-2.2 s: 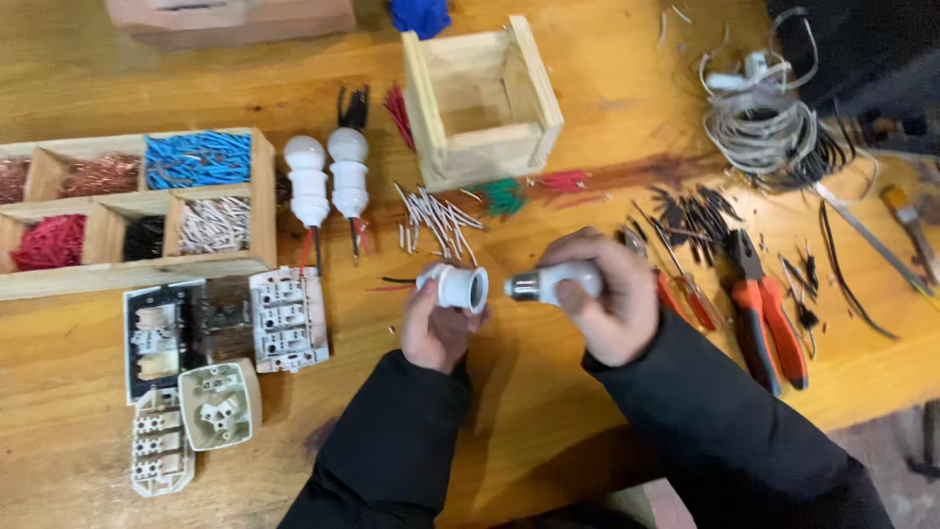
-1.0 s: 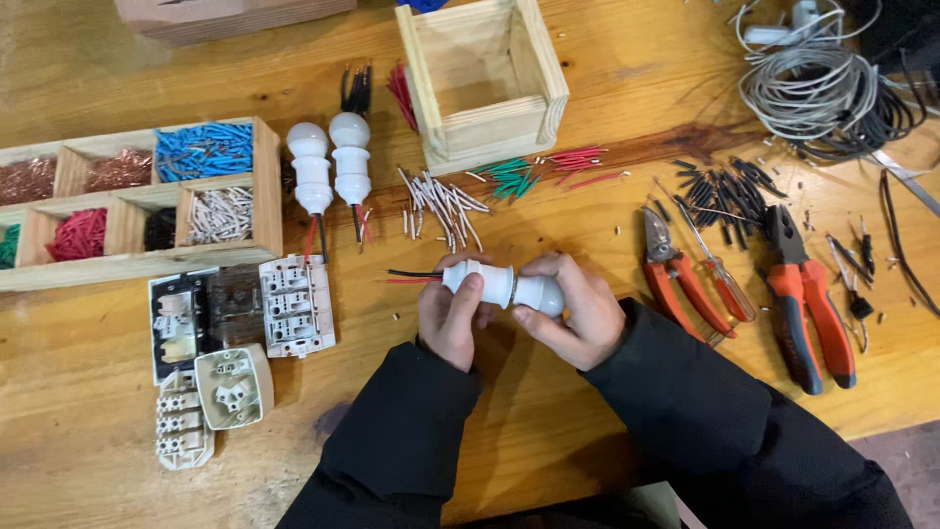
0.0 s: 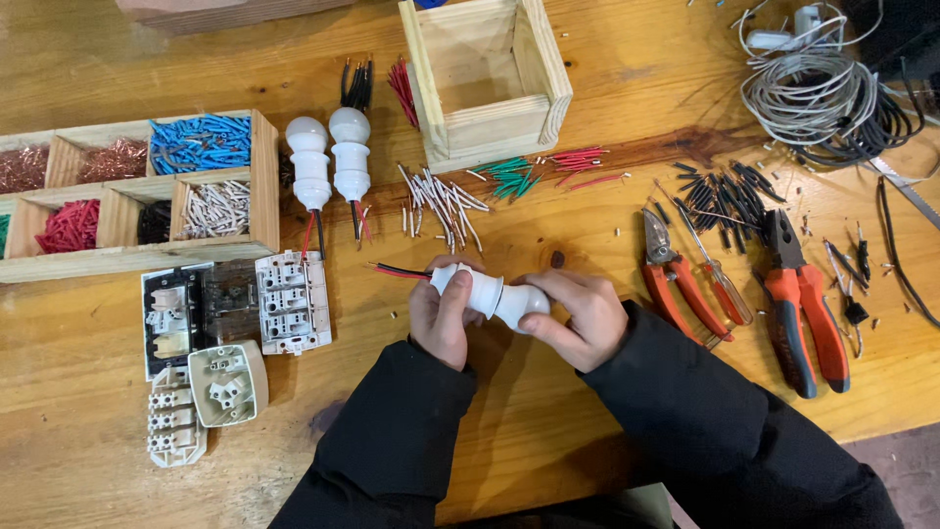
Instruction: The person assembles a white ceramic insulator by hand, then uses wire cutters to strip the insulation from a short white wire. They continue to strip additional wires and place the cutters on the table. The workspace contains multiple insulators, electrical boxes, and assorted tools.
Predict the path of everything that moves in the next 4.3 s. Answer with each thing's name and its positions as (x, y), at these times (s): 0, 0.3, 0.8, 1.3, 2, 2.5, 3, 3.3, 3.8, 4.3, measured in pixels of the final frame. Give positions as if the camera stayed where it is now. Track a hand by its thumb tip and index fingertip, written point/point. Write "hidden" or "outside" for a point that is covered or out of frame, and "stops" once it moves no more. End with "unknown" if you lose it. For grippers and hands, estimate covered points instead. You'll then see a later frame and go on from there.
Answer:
white light bulb: (521, 307) (521, 291) (523, 301) (521, 297) (517, 285) (517, 300) (523, 310) (526, 312) (538, 300) (544, 302)
white lamp socket with wires: (470, 288) (466, 280) (470, 285) (469, 281) (462, 276) (464, 280) (480, 292) (482, 295) (488, 289) (496, 282)
left hand: (462, 273)/(474, 271) (457, 268)/(468, 264) (462, 271)/(467, 264) (456, 264)/(479, 263) (445, 260)/(466, 268) (449, 264)/(466, 265) (480, 278)/(491, 277) (479, 281)/(488, 278) (475, 282)/(490, 272) (492, 297)/(492, 256)
right hand: (522, 314)/(517, 286) (506, 336)/(525, 270) (552, 302)/(537, 268) (525, 325)/(519, 270) (501, 329)/(518, 253) (510, 320)/(514, 272) (507, 323)/(516, 284) (504, 334)/(511, 291) (510, 325)/(517, 280) (508, 315)/(512, 256)

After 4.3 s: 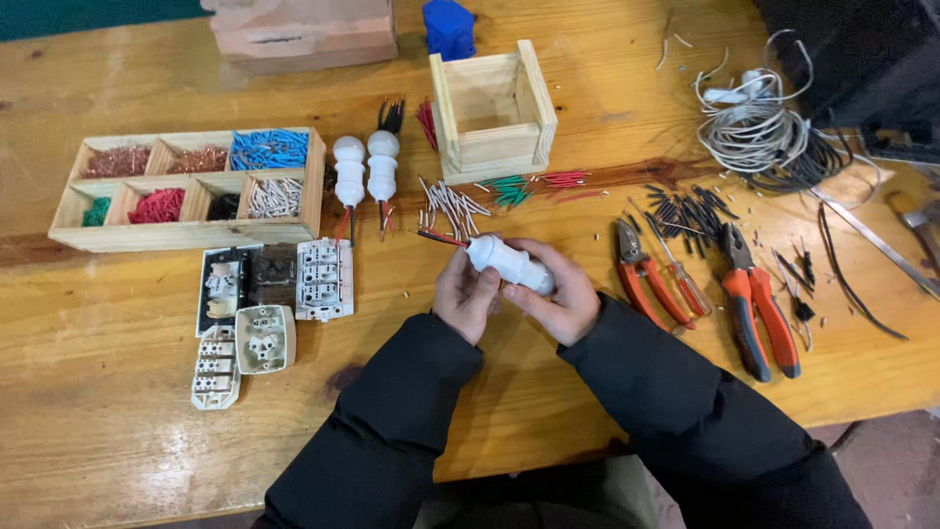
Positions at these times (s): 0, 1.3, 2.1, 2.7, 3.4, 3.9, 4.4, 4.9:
white light bulb: (535, 276) (872, 123) outside outside outside outside outside outside
white lamp socket with wires: (496, 259) (809, 143) outside outside outside outside outside outside
left hand: (493, 266)/(495, 240) (818, 160)/(789, 122) outside outside outside outside outside outside
right hand: (505, 285)/(511, 240) (834, 165)/(851, 95) outside outside outside outside outside outside

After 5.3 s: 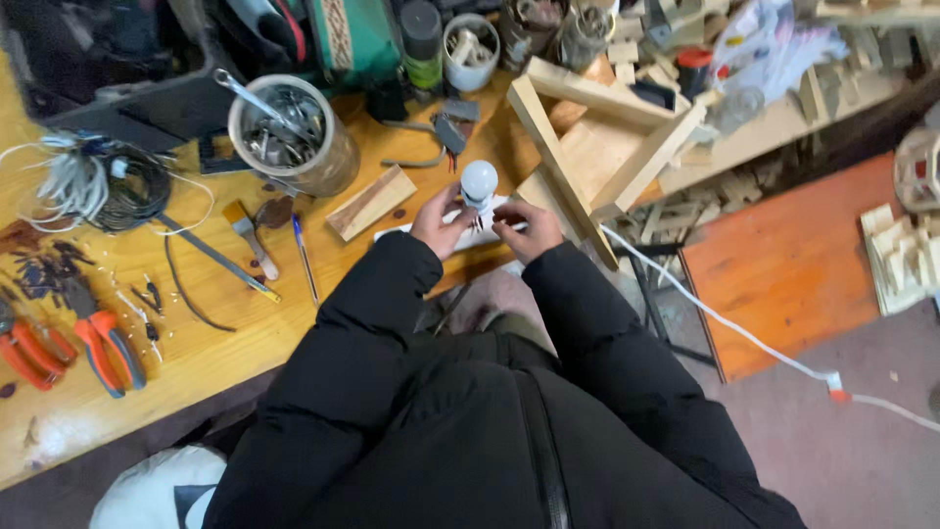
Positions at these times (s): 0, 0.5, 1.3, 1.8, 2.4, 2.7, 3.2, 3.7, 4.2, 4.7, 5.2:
left hand: (476, 209)/(469, 182) (474, 196)/(471, 170) (483, 202)/(486, 173) (479, 204)/(484, 175) (474, 207)/(475, 182) (474, 208)/(473, 185) (477, 209)/(466, 181) (477, 215)/(471, 203) (480, 213)/(472, 191) stops
right hand: (497, 224)/(497, 209) (481, 214)/(483, 203) (483, 218)/(483, 213) stops

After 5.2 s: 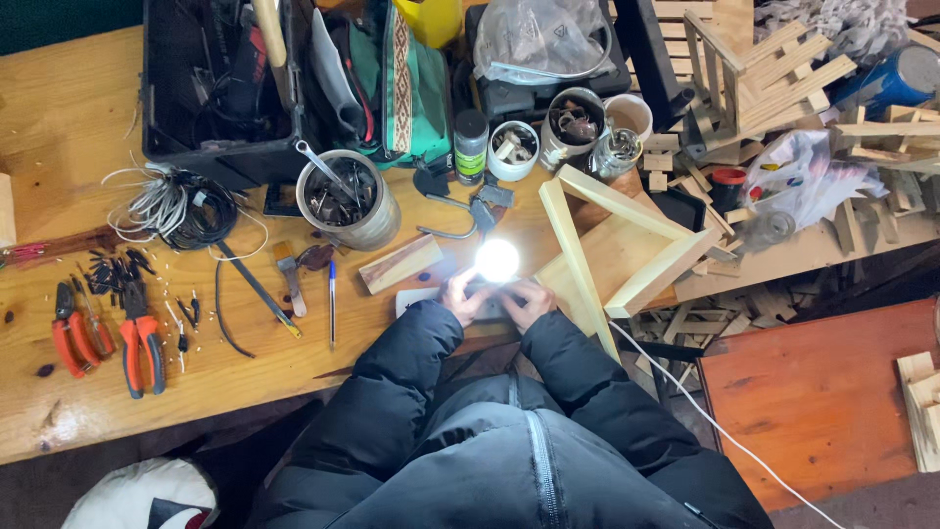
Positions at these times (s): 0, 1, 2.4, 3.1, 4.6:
white light bulb: (498, 260) (498, 262) (439, 347) (347, 372) (64, 332)
white lamp socket with wires: (493, 284) (495, 282) (407, 333) (318, 374) (51, 343)
left hand: (498, 284)/(494, 269) (498, 285)/(495, 269) (402, 343)/(355, 330) (327, 382)/(327, 378) (72, 361)/(97, 360)
right hand: (499, 294)/(498, 291) (497, 292)/(498, 285) (425, 360)/(430, 328) (350, 391)/(356, 356) (82, 348)/(88, 331)

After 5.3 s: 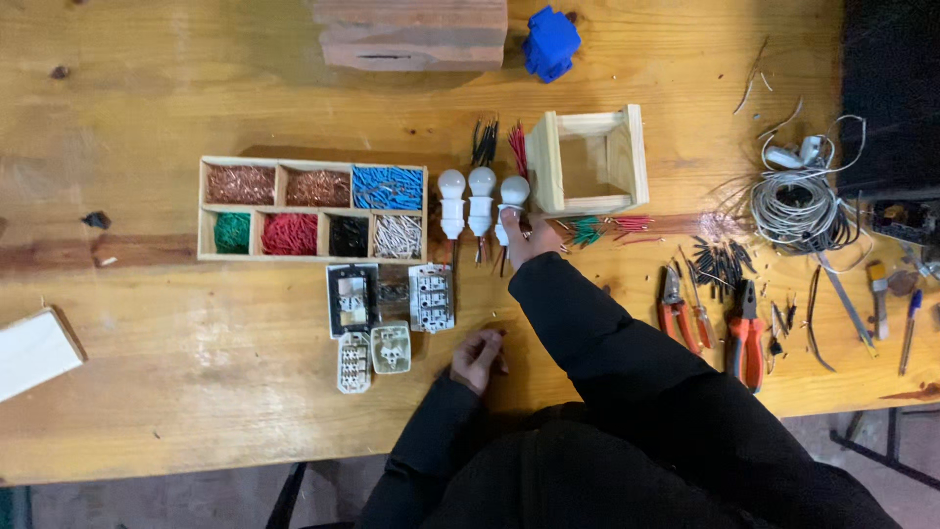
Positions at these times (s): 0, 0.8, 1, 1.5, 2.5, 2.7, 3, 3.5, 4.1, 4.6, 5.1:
white light bulb: (514, 193) (494, 182) stops
white lamp socket with wires: (508, 225) (490, 211) stops
orange-handled cutters: (674, 306) (674, 306) (674, 306) (674, 306) (674, 306) (674, 306) (674, 306) (674, 306) (659, 322) (663, 310) (615, 310)
short white wire: hidden hidden hidden hidden hidden hidden hidden (571, 316) (599, 333) (591, 309) (571, 304)
left hand: (499, 333)/(504, 338) (492, 327)/(495, 332) (495, 330)/(497, 330) (518, 328)/(518, 329) (511, 341)/(503, 341) (483, 334)/(478, 326) (487, 313)/(485, 308) (568, 314)/(573, 312) (597, 332)/(600, 327) (590, 307)/(593, 308) (572, 301)/(574, 301)
right hand: (503, 209)/(519, 221) (486, 224)/(506, 214) (509, 252)/(516, 245) (616, 313)/(618, 307) (566, 326)/(563, 317) (555, 321)/(555, 314) (569, 318)/(567, 314) (572, 326)/(571, 318) (647, 343)/(677, 327) (650, 329)/(685, 303) (623, 329)/(620, 292)

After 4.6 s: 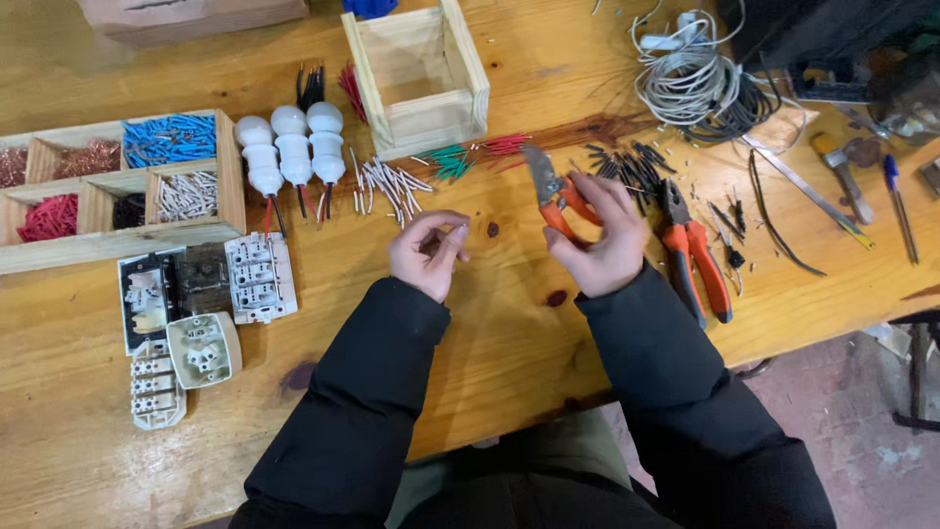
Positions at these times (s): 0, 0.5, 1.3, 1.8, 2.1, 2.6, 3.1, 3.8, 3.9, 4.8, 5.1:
orange-handled cutters: (558, 198) (492, 213) (494, 226) (483, 250) (485, 255) stops
short white wire: (463, 225) (422, 216) (421, 214) (420, 215) (422, 224) (424, 231) stops
left hand: (462, 223)/(464, 221) (422, 212)/(424, 209) (422, 211)/(424, 209) (419, 214)/(421, 211) (422, 219)/(428, 217) (422, 224)/(430, 225) (424, 225)/(430, 225) (424, 228)/(432, 226) (423, 226)/(432, 223) (424, 228)/(431, 230) (425, 233)/(429, 232)
right hand: (548, 227)/(576, 173) (498, 227)/(488, 186) (502, 219)/(472, 221) (469, 269)/(456, 234) (470, 273)/(457, 239) (478, 276)/(465, 244) (471, 273)/(460, 243) (475, 275)/(463, 242) stops

